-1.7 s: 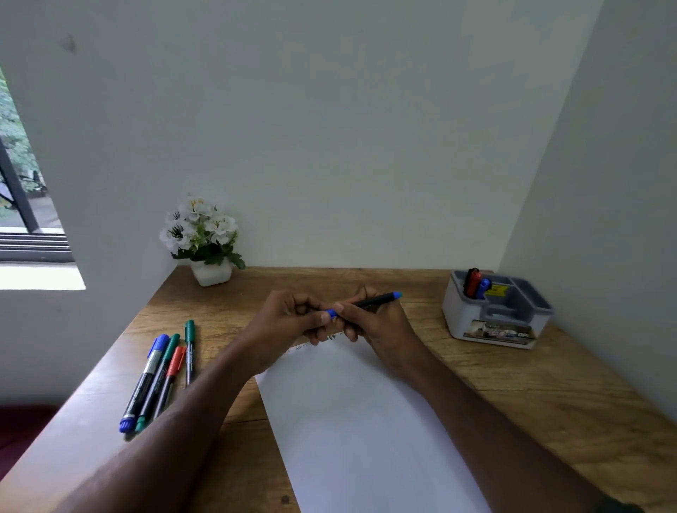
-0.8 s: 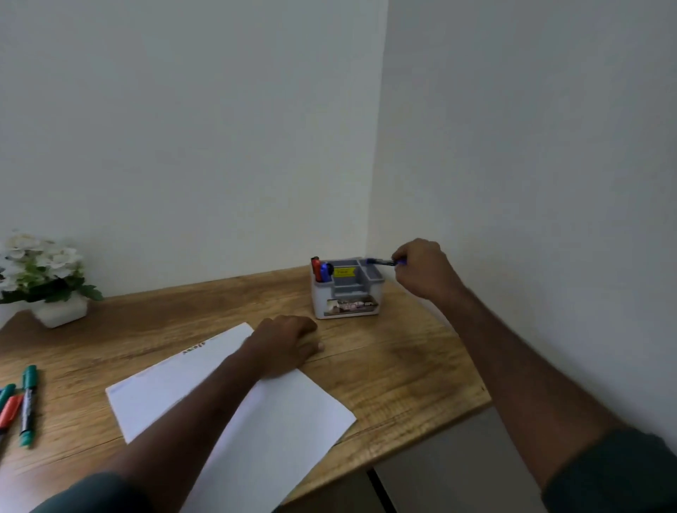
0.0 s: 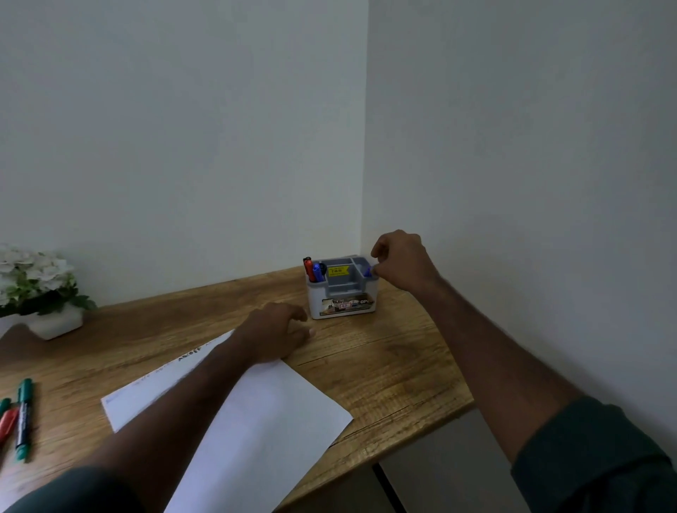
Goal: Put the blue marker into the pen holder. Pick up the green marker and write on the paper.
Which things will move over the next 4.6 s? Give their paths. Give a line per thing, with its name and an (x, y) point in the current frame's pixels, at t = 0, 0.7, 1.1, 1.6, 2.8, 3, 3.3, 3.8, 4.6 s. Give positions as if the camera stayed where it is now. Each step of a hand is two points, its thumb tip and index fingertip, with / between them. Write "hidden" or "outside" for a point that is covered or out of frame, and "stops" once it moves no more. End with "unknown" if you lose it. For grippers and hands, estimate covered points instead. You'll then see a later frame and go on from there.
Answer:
black marker with green ends: (23, 420) (23, 420) (9, 411) (72, 350) (201, 314) (224, 304) (228, 318) (150, 364) (151, 370)
green marker cap: (25, 391) (22, 390) (20, 389) (61, 315) (183, 334) (161, 339) (115, 356) (117, 360) (115, 362)
left hand: (313, 327)/(307, 317) (99, 366)/(91, 375) outside (55, 326)/(73, 345) (160, 339)/(175, 341) (139, 342)/(161, 338) (128, 375)/(110, 370) (120, 382)/(107, 376) (117, 393)/(110, 381)
right hand: (374, 275)/(375, 260) (147, 367)/(136, 374) (4, 438)/(24, 419) (92, 368)/(101, 380) (174, 304)/(193, 320) (196, 294)/(202, 311) (205, 319)/(198, 331) (109, 392)/(120, 397) (109, 394)/(131, 397)

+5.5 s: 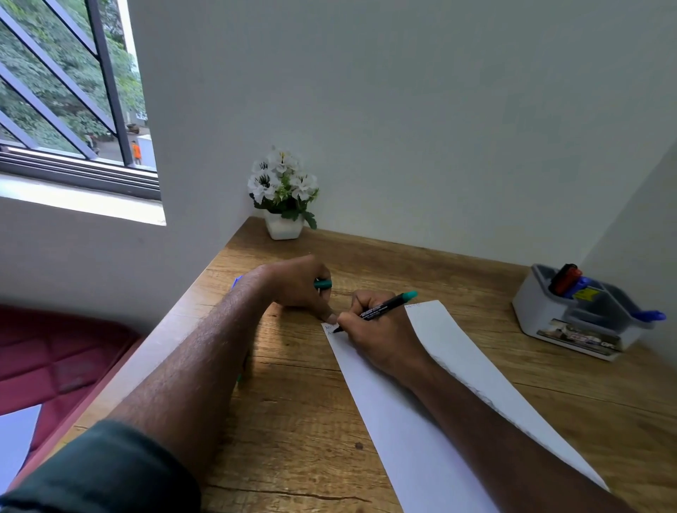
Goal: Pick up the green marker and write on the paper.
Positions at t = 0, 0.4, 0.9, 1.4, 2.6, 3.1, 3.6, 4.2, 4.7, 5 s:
black marker with green ends: (376, 312) (377, 312) (379, 309) (383, 310) (393, 304) (425, 288) (426, 290) (404, 287) (409, 271) (434, 248)
green marker cap: (323, 285) (323, 284) (323, 284) (323, 284) (323, 285) (354, 266) (358, 277) (364, 280) (372, 268) (401, 269)
left hand: (334, 317)/(326, 302) (333, 317)/(327, 302) (335, 317)/(326, 301) (337, 316)/(328, 301) (336, 318)/(327, 301) (349, 272)/(356, 269) (351, 279)/(360, 278) (358, 279)/(367, 280) (368, 272)/(376, 269) (389, 274)/(393, 271)
right hand: (338, 314)/(357, 327) (341, 313)/(360, 325) (339, 312)/(361, 324) (347, 313)/(367, 324) (357, 304)/(368, 315) (398, 278)/(400, 284) (397, 278)/(401, 288) (375, 277)/(379, 284) (375, 274)/(382, 265) (418, 251)/(409, 249)

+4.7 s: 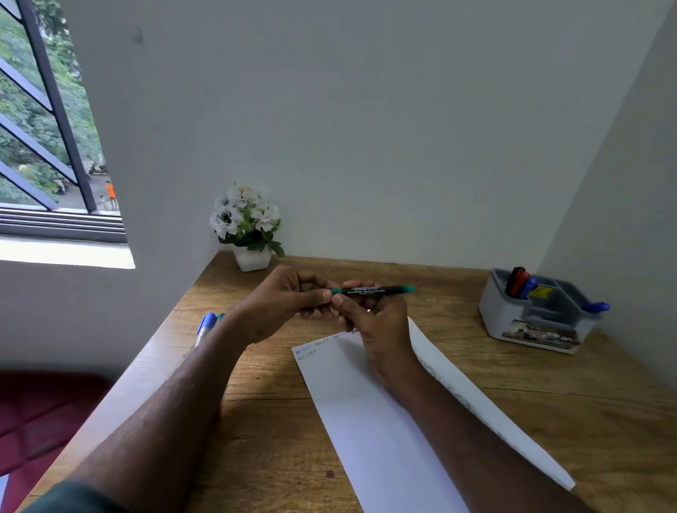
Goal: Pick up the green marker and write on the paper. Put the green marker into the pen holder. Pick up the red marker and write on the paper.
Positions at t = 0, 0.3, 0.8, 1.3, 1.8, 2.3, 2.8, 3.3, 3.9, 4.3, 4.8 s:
black marker with green ends: (369, 291) (388, 267) (597, 252) (610, 287) (598, 303) stops
black marker with red trim: hidden hidden hidden hidden hidden (214, 370) (267, 331) (359, 299) (402, 296) (367, 320) (365, 328)
green marker cap: (333, 292) (361, 290) (630, 249) (616, 283) (607, 299) stops
red marker cap: hidden (223, 336) (223, 336) (223, 336) (223, 336) (226, 331) (262, 320) (321, 311) (305, 301) (298, 308) (297, 312)
left hand: (330, 297)/(339, 292) (351, 296)/(355, 292) (481, 297)/(471, 300) (511, 308)/(508, 315) (443, 300)/(433, 307) (203, 322)/(190, 330) (217, 330)/(204, 335) (325, 322)/(318, 338) (306, 307)/(310, 317) (319, 341)/(296, 326) (315, 345)/(291, 328)
right hand: (337, 297)/(344, 287) (376, 271)/(367, 270) (610, 255)/(603, 246) (604, 299)/(598, 281) (495, 276)/(493, 277) (208, 356)/(226, 346) (258, 332)/(267, 340) (332, 288)/(339, 309) (390, 283)/(360, 290) (334, 334)/(349, 339) (332, 338)/(346, 344)

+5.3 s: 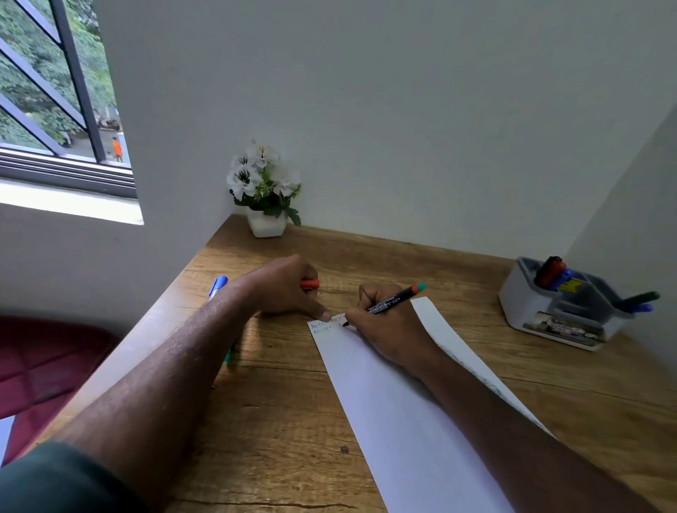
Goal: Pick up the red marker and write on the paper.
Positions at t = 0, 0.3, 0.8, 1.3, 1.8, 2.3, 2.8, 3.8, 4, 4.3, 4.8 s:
black marker with red trim: (386, 305) (386, 304) (385, 304) (389, 303) (390, 303) (390, 302) (392, 301) (413, 290) (417, 289) (403, 290) (399, 286)
red marker cap: (309, 285) (310, 284) (309, 284) (309, 284) (309, 284) (309, 285) (310, 284) (343, 274) (346, 277) (351, 281) (357, 282)
left hand: (330, 318)/(308, 300) (329, 318)/(308, 300) (330, 318)/(309, 302) (330, 318)/(309, 302) (329, 318)/(309, 302) (330, 317)/(308, 302) (331, 318)/(307, 302) (332, 273)/(342, 275) (334, 274)/(346, 278) (339, 279)/(351, 282) (348, 279)/(358, 286)
right hand: (348, 314)/(365, 321) (348, 312)/(366, 319) (348, 312)/(368, 318) (353, 310)/(373, 316) (354, 310)/(374, 315) (354, 309)/(373, 315) (358, 309)/(377, 315) (384, 284)/(384, 288) (386, 281)/(388, 289) (371, 284)/(373, 288) (364, 279)/(374, 285)

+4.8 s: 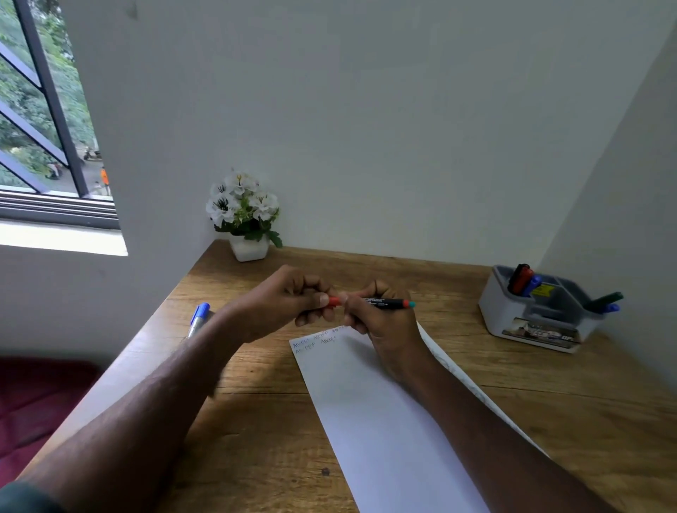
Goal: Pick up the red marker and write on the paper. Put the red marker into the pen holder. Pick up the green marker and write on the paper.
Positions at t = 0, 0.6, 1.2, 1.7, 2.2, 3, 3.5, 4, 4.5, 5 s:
black marker with red trim: (372, 303) (478, 221) (641, 288) (642, 299) (644, 312) hidden hidden hidden hidden hidden
black marker with green ends: (211, 380) (211, 380) (211, 380) (211, 380) (211, 380) (295, 314) (397, 293) (430, 281) (436, 268) (411, 324)
red marker cap: (332, 301) hidden hidden hidden (650, 307) hidden hidden hidden hidden hidden
green marker cap: hidden (231, 315) (231, 315) (231, 315) (246, 309) (270, 299) (340, 298) (380, 300) (370, 298) (325, 295)
left hand: (327, 298)/(337, 304) (387, 256)/(386, 291) (534, 279)/(513, 305) (498, 266)/(471, 294) (263, 281)/(238, 303) (258, 304)/(265, 268) (351, 306)/(358, 319) (380, 295)/(369, 324) (366, 300)/(348, 325) (338, 318)/(327, 306)
right hand: (342, 298)/(352, 302) (443, 243)/(435, 248) (654, 285)/(641, 275) (604, 258)/(595, 261) (287, 322)/(285, 315) (300, 315)/(307, 320) (363, 278)/(367, 299) (388, 257)/(400, 292) (406, 248)/(422, 273) (378, 320)/(373, 323)

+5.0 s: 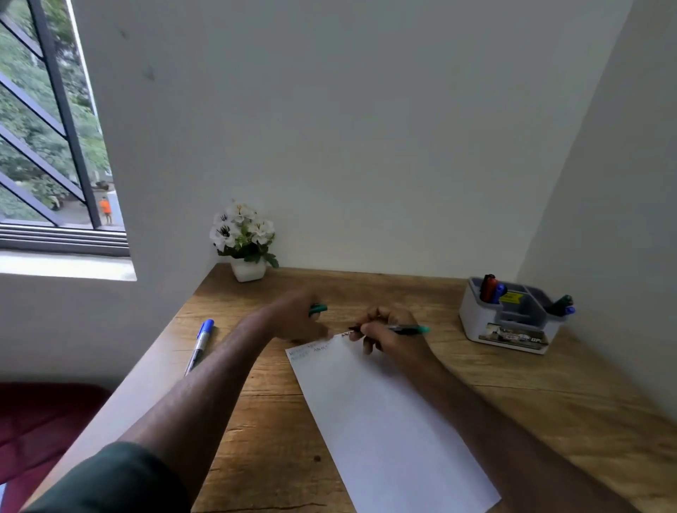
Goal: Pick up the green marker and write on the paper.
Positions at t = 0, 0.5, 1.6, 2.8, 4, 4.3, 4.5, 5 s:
black marker with green ends: (391, 330) (374, 325) (371, 326) (375, 325) (379, 322) stops
right hand: (363, 329)/(359, 331) (347, 335)/(355, 339) (345, 335)/(361, 341) (349, 332)/(365, 338) (352, 329)/(371, 335) stops

